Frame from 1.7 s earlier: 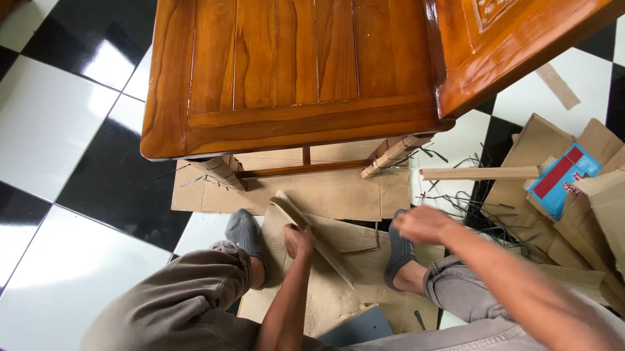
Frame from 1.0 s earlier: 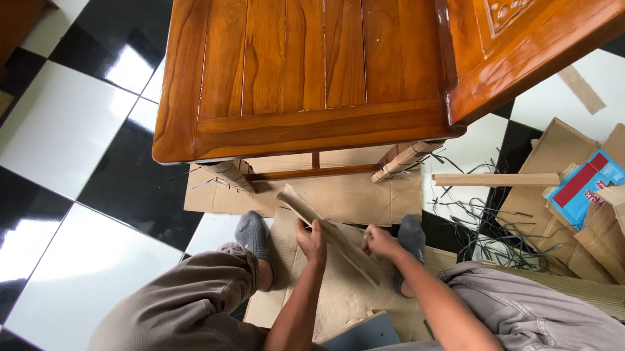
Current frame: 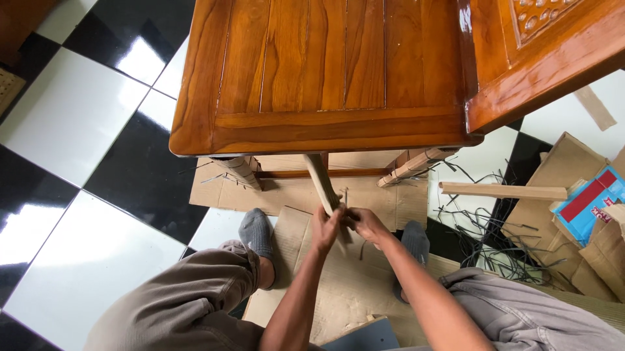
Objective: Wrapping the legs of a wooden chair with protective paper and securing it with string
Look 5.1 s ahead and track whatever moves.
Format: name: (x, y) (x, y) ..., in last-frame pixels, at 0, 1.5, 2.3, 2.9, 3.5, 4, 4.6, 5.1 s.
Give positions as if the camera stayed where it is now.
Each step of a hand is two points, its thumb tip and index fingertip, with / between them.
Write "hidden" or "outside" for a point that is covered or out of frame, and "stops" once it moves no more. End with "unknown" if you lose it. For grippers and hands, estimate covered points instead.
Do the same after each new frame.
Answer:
folded corrugated cardboard strip: (327, 198) (320, 175) (319, 179) (316, 183) (315, 184) stops
black string piece: (349, 211) (352, 191) (351, 191) (373, 213) (361, 216) (372, 206) (352, 223) (363, 199)
left hand: (347, 207)/(344, 204) (318, 175)/(318, 163) (326, 189)/(321, 163) (348, 192)/(353, 177) (349, 187)/(351, 181) (352, 191)/(353, 182) (356, 195)/(354, 183) (360, 195)/(357, 182)
right hand: (340, 218)/(339, 219) (358, 192)/(355, 174) (356, 194)/(355, 174) (374, 211)/(373, 209) (370, 234)/(373, 217) (377, 229)/(386, 205) (352, 230)/(355, 228) (365, 194)/(364, 197)

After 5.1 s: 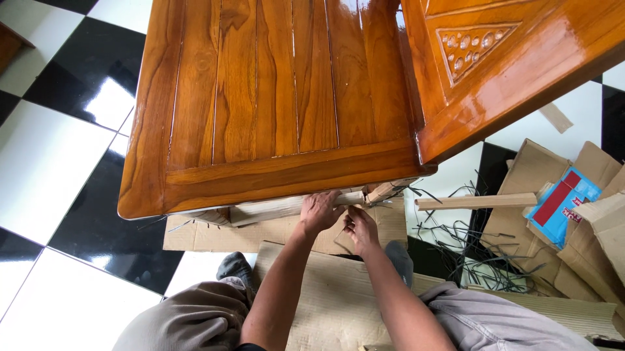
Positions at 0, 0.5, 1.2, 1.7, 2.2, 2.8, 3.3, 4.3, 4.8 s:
folded corrugated cardboard strip: (296, 206) (298, 211) (296, 216) (297, 212) (298, 211) (298, 211) (298, 213) (299, 217) (300, 219)
black string piece: (348, 213) (346, 216) (345, 217) (350, 214) (357, 202) (352, 203) (359, 209) (354, 212) (354, 214)
left hand: (343, 209)/(339, 196) (343, 201)/(341, 199) (346, 198)/(337, 200) (347, 198)/(342, 197) (348, 207)/(348, 204) (348, 211)/(347, 210) (351, 208)/(351, 205) (352, 209)/(343, 212) (347, 211)/(346, 211)
right hand: (349, 207)/(348, 209) (348, 213)/(348, 210) (346, 216)/(345, 214) (352, 218)/(351, 223) (356, 201)/(352, 200) (356, 196)/(351, 193) (364, 216)/(360, 211) (358, 211)/(360, 211) (352, 217)/(353, 214)

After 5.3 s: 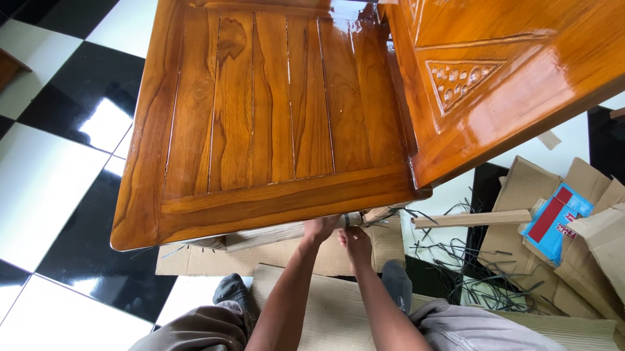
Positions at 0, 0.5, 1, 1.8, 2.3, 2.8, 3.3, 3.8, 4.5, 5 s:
folded corrugated cardboard strip: (293, 230) (291, 229) (289, 219) stops
black string piece: (346, 222) (344, 222) (344, 218) (341, 222) (343, 212) (349, 214) (350, 211) (342, 210) (346, 212) (341, 211)
left hand: (341, 216)/(337, 213) (344, 212)/(334, 211) (344, 208)/(338, 207) (341, 207)/(335, 208) (343, 215)/(342, 213) (342, 217)/(342, 213) (341, 215)/(343, 210) (340, 202)/(338, 207) (345, 211)/(343, 208) (337, 201)/(329, 205)
right hand: (340, 229)/(341, 230) (344, 235)/(345, 236) (345, 228)/(347, 232) (344, 237)/(344, 243) (342, 223)/(342, 224) (350, 217)/(358, 219) (347, 217)/(348, 215) (347, 216)/(344, 216) (346, 212)/(344, 213) (346, 220)/(344, 216)

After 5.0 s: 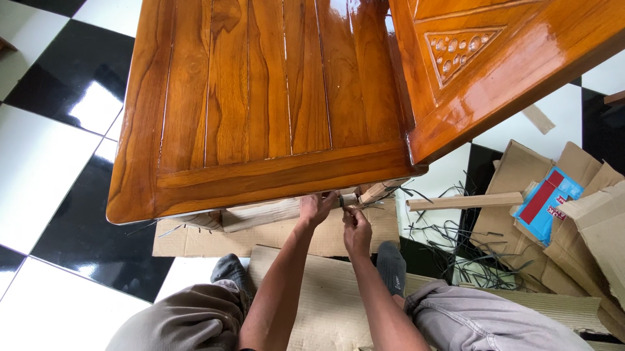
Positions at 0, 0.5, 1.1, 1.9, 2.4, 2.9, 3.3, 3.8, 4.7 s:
left hand: (338, 193)/(330, 197) (335, 195)/(326, 201) (340, 197)/(335, 198) (343, 200)/(342, 197) (342, 206)/(344, 202) stops

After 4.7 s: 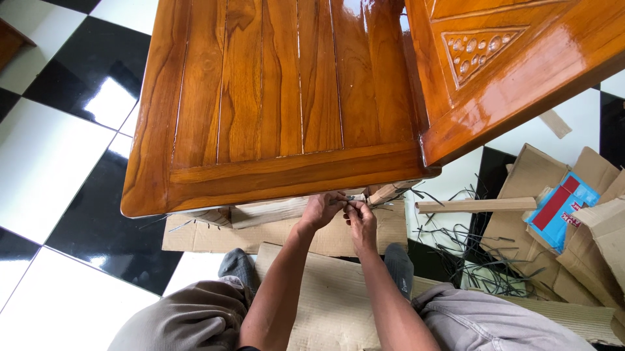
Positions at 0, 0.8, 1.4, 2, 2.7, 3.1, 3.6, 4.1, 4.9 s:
folded corrugated cardboard strip: (298, 208) (296, 208) (294, 208) (297, 203) (296, 195) stops
left hand: (345, 206)/(347, 201) (342, 204)/(344, 200) (341, 202)/(343, 198) (346, 206)/(342, 191) (345, 251)/(347, 226) (346, 262)/(347, 246) (348, 266)/(348, 252) (350, 266)/(348, 250) (350, 255)/(351, 246)
right hand: (347, 207)/(346, 205) (346, 213)/(347, 212) (347, 218)/(344, 221) (338, 238)/(339, 241) (361, 243)/(361, 246) (390, 234)/(389, 233) (411, 250)/(412, 239) (403, 246)/(402, 233) (388, 233)/(385, 223)

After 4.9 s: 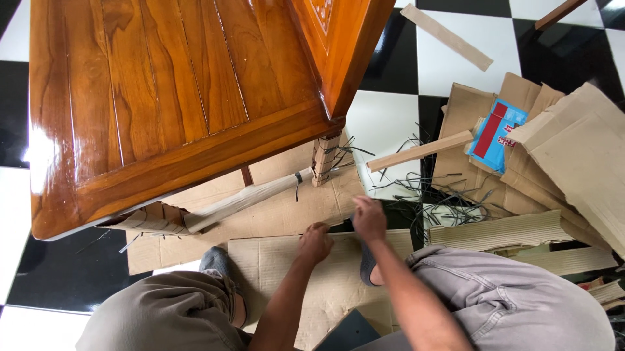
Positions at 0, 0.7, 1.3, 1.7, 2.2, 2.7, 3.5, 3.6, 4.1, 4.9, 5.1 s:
folded corrugated cardboard strip: (250, 197) (250, 197) (250, 197) (260, 195) (261, 197) (265, 202) (261, 202) (262, 200) stops
thin dark string piece: (354, 209) (298, 212) (292, 206) (311, 220) (298, 208) (292, 222) (289, 228) stops
left hand: (329, 239)/(329, 231) (295, 206)/(297, 208) (280, 190)/(279, 190) (280, 202)/(276, 181) (278, 203)/(273, 195) (286, 206)/(282, 194) (252, 218)/(249, 211) (257, 213)/(252, 204) (263, 212)/(256, 202) (282, 187)/(272, 192) (281, 186)/(276, 189)
right hand: (358, 209)/(354, 200) (303, 217)/(303, 210) (295, 210)/(295, 215) (307, 215)/(309, 221) (295, 205)/(298, 209) (289, 200)/(290, 200) (282, 191)/(286, 202) stops

